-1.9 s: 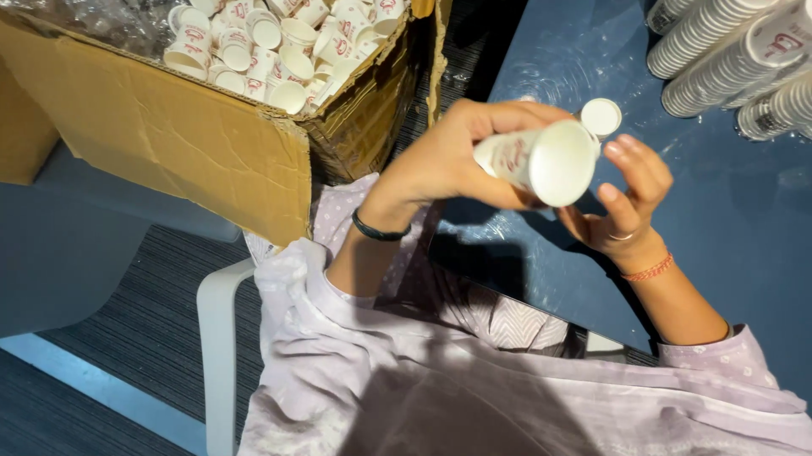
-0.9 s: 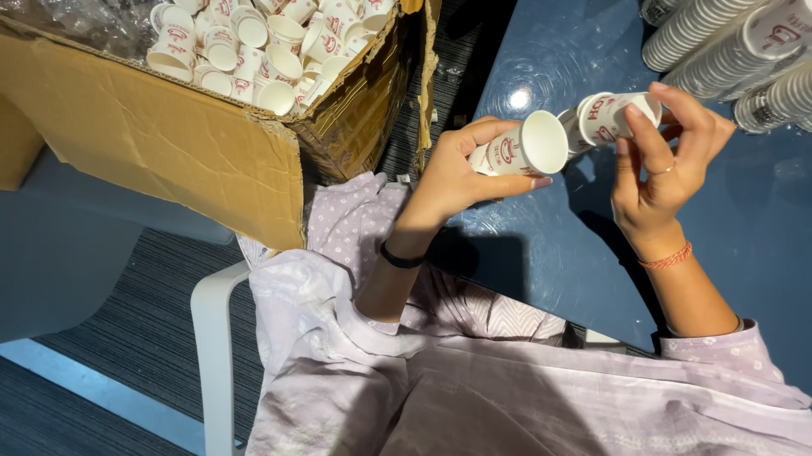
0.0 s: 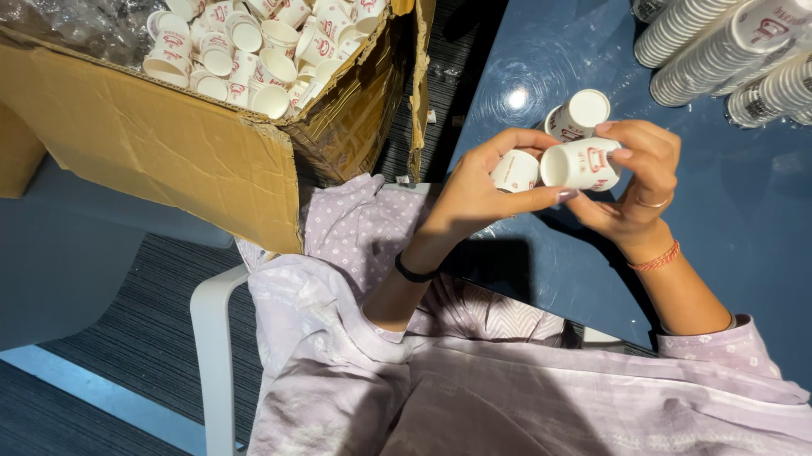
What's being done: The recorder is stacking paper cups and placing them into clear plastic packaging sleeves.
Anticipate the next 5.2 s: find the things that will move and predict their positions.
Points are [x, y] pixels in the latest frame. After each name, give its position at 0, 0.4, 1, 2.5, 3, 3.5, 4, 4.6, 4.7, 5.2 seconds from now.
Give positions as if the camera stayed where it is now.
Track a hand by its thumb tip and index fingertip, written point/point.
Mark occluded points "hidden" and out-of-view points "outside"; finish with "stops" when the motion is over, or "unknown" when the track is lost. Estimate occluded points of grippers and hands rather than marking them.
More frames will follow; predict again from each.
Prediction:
white paper cup with red print: [581, 165] [616, 123] [590, 110] hidden hidden hidden hidden hidden hidden hidden
white paper cup with red print: [515, 171] [523, 160] [526, 123] [583, 110] [583, 110] [583, 110] [583, 110] [583, 110] [583, 110] hidden
white paper cup with red print: hidden hidden hidden hidden hidden hidden [536, 180] [674, 105] [666, 89] [595, 100]
nested white paper cups with red print: hidden hidden hidden hidden hidden hidden [546, 136] [529, 112] [538, 125] [563, 177]
white paper cup with red print: hidden hidden hidden hidden hidden [248, 26] [500, 127] [471, 114] [476, 114] [531, 222]
left hand: [561, 203]/[560, 153] [548, 182]/[535, 132] [558, 134]/[522, 100] [292, 85]/[266, 55] [301, 120]/[302, 62] [281, 59]/[269, 22] [524, 189]/[532, 132] [519, 129]/[507, 94] [515, 129]/[509, 93] [568, 196]/[581, 170]
right hand: [553, 184]/[610, 154] [571, 140]/[631, 93] [556, 147]/[663, 74] [590, 155]/[664, 90] [594, 155]/[664, 93] [596, 157]/[647, 104] [526, 227]/[563, 185] [643, 134]/[691, 107] [636, 123]/[688, 85] [590, 160]/[604, 141]

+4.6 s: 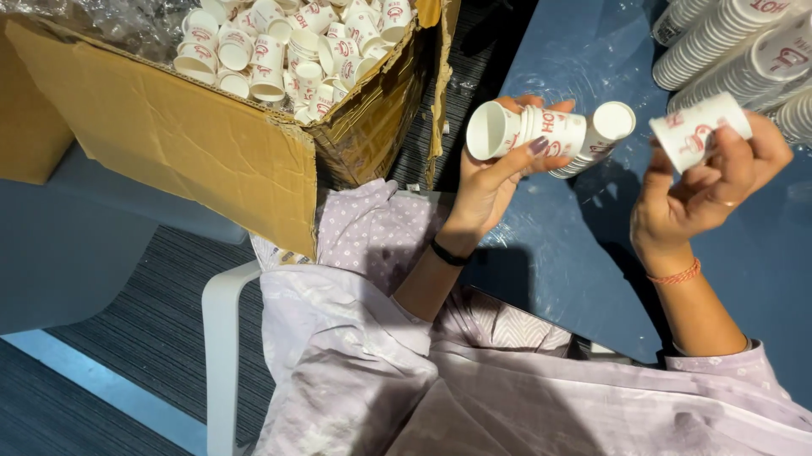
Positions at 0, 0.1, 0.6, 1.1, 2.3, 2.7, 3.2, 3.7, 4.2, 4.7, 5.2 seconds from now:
white paper cup with red print: [699, 132] [692, 116] [620, 123] [620, 123] hidden hidden hidden hidden hidden hidden hidden
nested white paper cups with red print: [553, 132] [561, 145] [582, 196] [570, 187] [684, 125] [642, 107] [623, 102] hidden hidden hidden hidden
white paper cup with red print: [495, 130] [500, 131] [548, 239] [529, 231] [576, 123] [555, 114] [564, 115] [642, 95] [636, 110] stops
left hand: [543, 148]/[533, 114] [538, 147]/[534, 112] [587, 215]/[601, 190] [576, 218]/[589, 203] [548, 152]/[568, 135] [549, 151]/[531, 104] [565, 153]/[549, 91] [640, 132]/[627, 75] [415, 27]/outside [324, 79]/[322, 70] [333, 73]/[322, 53]
right hand: [666, 158]/[716, 135] [659, 147]/[713, 113] [611, 181]/[628, 163] [584, 192]/[569, 184] [642, 157]/[732, 141] [631, 130]/[680, 83] [648, 124]/[654, 110] [668, 144]/[709, 105] [669, 162]/[739, 118] [666, 160]/[732, 115] [663, 165]/[725, 113]

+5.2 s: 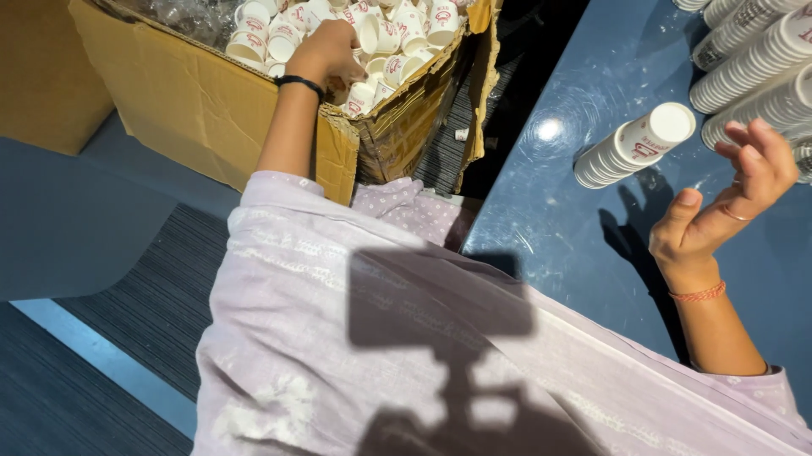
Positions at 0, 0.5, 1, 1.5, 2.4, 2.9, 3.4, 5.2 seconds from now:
white paper cup with red print: hidden [434, 67] [562, 188] [677, 146] [639, 160] hidden hidden hidden
white paper cup with red print: hidden [447, 109] [534, 168] [540, 180] [696, 135] [668, 147] [641, 160] hidden
white paper cup with red print: hidden hidden hidden [512, 175] [552, 188] [610, 169] [697, 139] [694, 158]
white paper cup with red print: hidden hidden hidden [500, 173] [506, 183] [526, 173] [355, 59] hidden
left hand: [358, 73]/[350, 53] [432, 108]/[432, 80] [509, 179]/[530, 172] [513, 197]/[516, 195] [519, 200]/[525, 192] [513, 191]/[527, 181] [364, 105]/[360, 81] [156, 51]/[165, 53]
right hand: [686, 191]/[753, 144] [544, 189]/[567, 153] [551, 225]/[539, 164] [674, 157]/[723, 144] [697, 156]/[716, 92] [615, 196]/[644, 143] [718, 152]/[711, 99] unknown

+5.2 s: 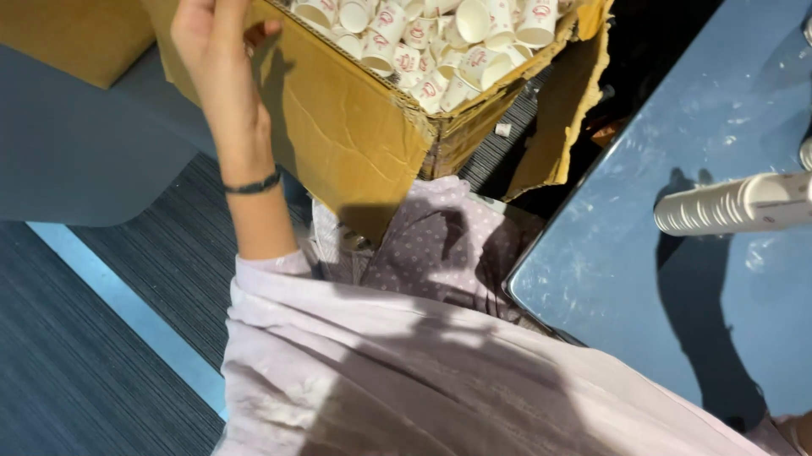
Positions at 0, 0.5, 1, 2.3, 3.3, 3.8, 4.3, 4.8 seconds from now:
stack of white paper cups: [738, 205] [738, 205] [738, 205] [738, 205] [738, 205] [738, 205] [753, 206] [772, 187]
clear printed plastic sleeve: hidden hidden hidden [701, 438] outside outside [755, 187] [740, 160]

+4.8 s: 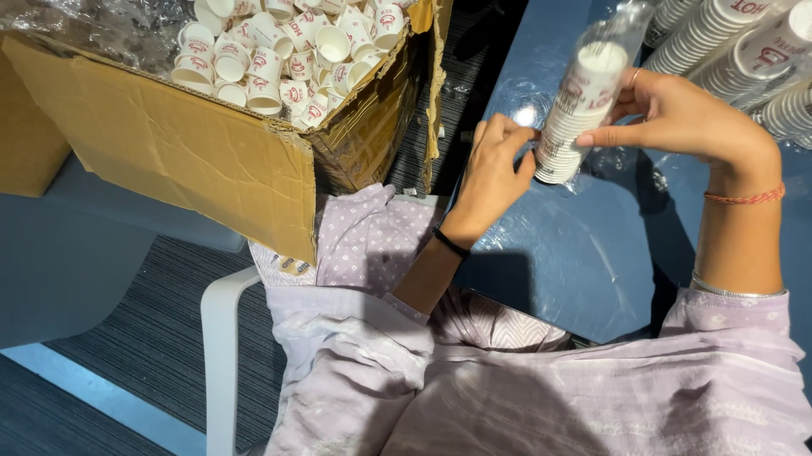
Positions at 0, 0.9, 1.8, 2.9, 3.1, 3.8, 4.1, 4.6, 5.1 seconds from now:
stack of white paper cups: [577, 111] [554, 93] [546, 89] [543, 98] [537, 92] [542, 94] [539, 103] [625, 53] [634, 19]
clear printed plastic sleeve: [585, 96] [553, 85] [547, 83] [543, 94] [537, 88] [544, 89] [536, 98] [626, 50] [635, 18]
left hand: [530, 152]/[535, 125] [550, 147]/[535, 146] [533, 132]/[519, 107] [517, 130]/[516, 112] [523, 131]/[520, 115] [527, 144]/[511, 135] [537, 149]/[522, 147] [555, 145]/[543, 111] [559, 155]/[553, 138]
right hand: [588, 144]/[581, 100] [582, 139]/[595, 132] [561, 125]/[582, 120] [551, 135]/[567, 108] [550, 130]/[561, 107] [544, 157]/[560, 134] [551, 115]/[560, 91] [582, 90]/[643, 50] [618, 37]/[640, 51]

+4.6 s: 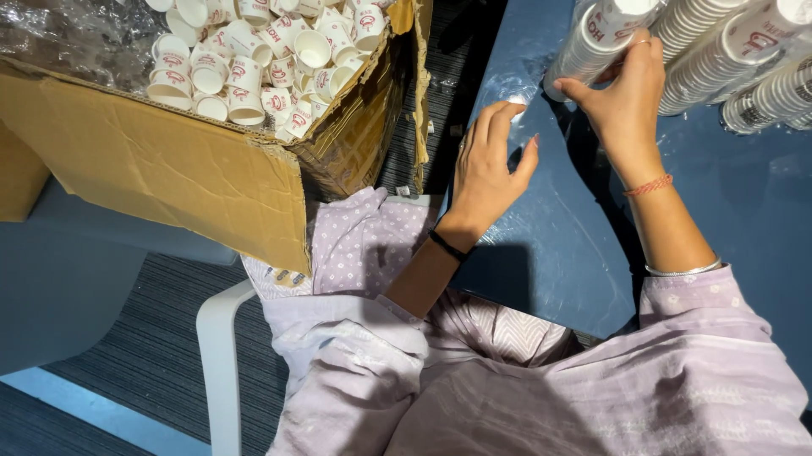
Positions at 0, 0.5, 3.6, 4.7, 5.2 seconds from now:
stack of white paper cups: [596, 44] [606, 11] hidden hidden hidden
clear printed plastic sleeve: [599, 41] [607, 8] hidden hidden hidden
heap of loose paper cups: [266, 66] [266, 66] [265, 25] [246, 46] [327, 62]
left hand: [533, 140]/[519, 106] [538, 149]/[531, 133] outside outside/[154, 14] outside
right hand: [559, 82]/[615, 40] [591, 28]/[613, 40] outside outside unknown

